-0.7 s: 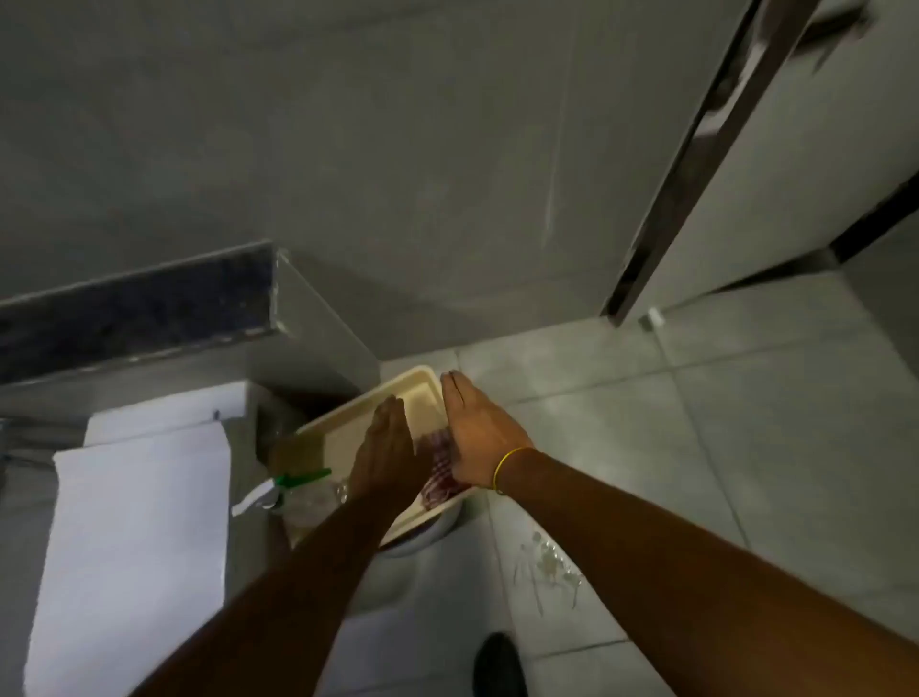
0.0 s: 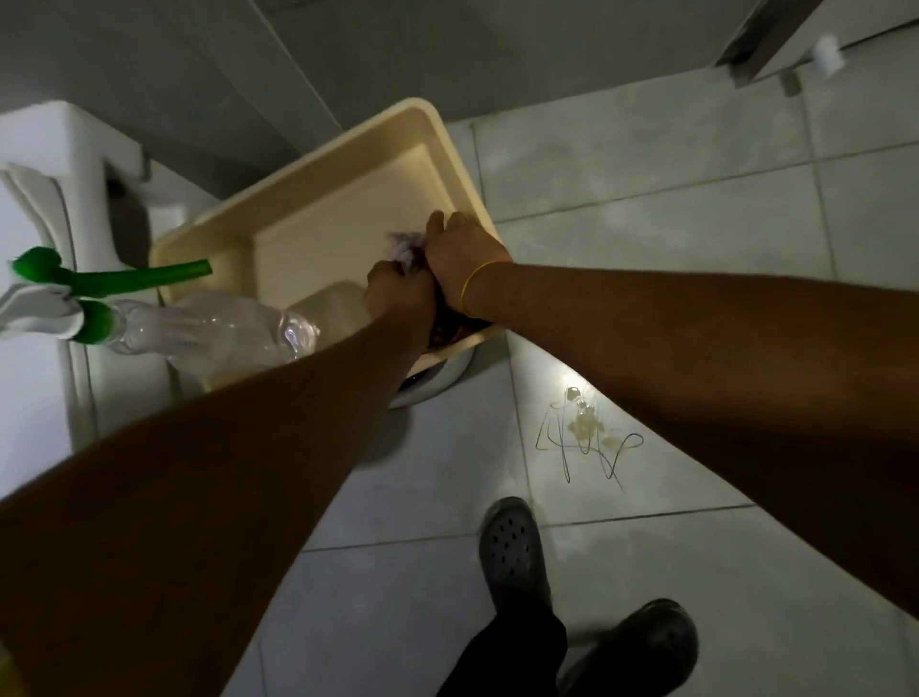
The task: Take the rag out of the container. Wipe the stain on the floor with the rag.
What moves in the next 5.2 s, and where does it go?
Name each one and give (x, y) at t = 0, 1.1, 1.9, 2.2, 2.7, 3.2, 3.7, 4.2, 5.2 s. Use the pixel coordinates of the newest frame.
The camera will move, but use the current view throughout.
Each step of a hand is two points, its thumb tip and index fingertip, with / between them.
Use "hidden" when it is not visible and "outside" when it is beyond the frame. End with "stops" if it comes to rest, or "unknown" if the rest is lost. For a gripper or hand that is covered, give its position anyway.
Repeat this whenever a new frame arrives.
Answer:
red and white checked rag: (435, 292) (616, 473) (624, 449) (606, 482) (590, 488) (619, 417) (618, 487) (580, 383) (680, 397)
left hand: (423, 250)/(418, 263) (596, 477)/(586, 455) (549, 465)/(517, 431) (548, 465)/(516, 430) (546, 463)/(516, 429) (545, 464)/(515, 428) (549, 464)/(514, 427) (550, 464)/(515, 426) (556, 467)/(521, 429)
right hand: (447, 256)/(442, 226) (640, 467)/(652, 451) (605, 475)/(631, 442) (573, 506)/(599, 467) (571, 521)/(586, 481) (579, 445)/(611, 412) (594, 524)/(611, 480) (554, 424)/(570, 381) (653, 428)/(678, 387)

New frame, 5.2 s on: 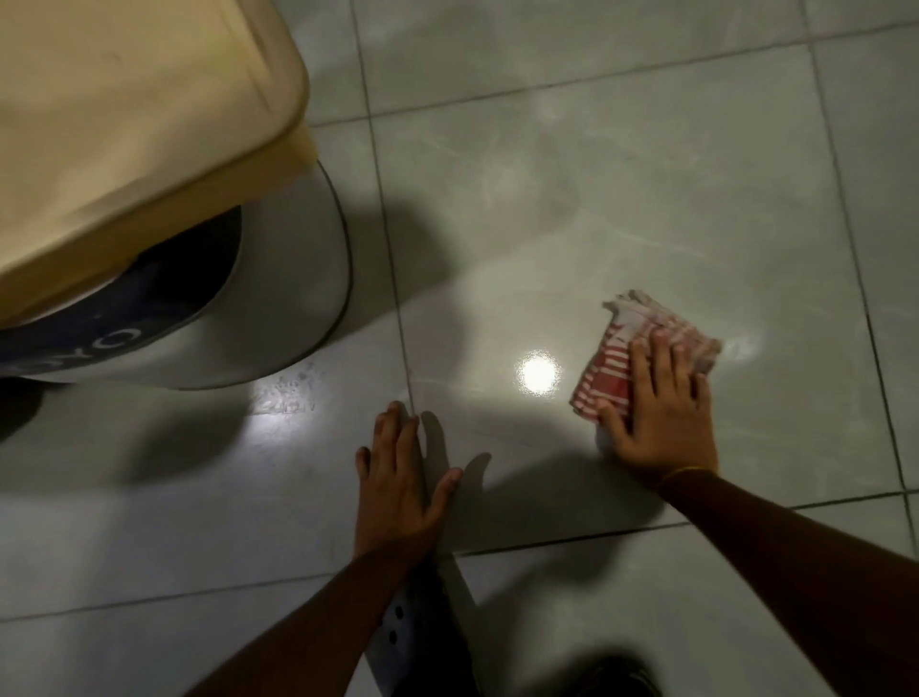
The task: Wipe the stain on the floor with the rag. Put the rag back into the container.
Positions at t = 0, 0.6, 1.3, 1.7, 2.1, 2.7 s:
red and white checked rag: (639, 362) (479, 463) (466, 406) (604, 485) (602, 477) (695, 128)
left hand: (457, 466)/(411, 410) (450, 467)/(398, 407) (443, 464)/(398, 409) (501, 487)/(487, 433) (603, 469)/(585, 457) (653, 89)/(576, 27)
right hand: (602, 406)/(637, 348) (475, 527)/(474, 464) (446, 463)/(446, 399) (588, 534)/(609, 468) (611, 472)/(605, 485) (753, 124)/(757, 45)

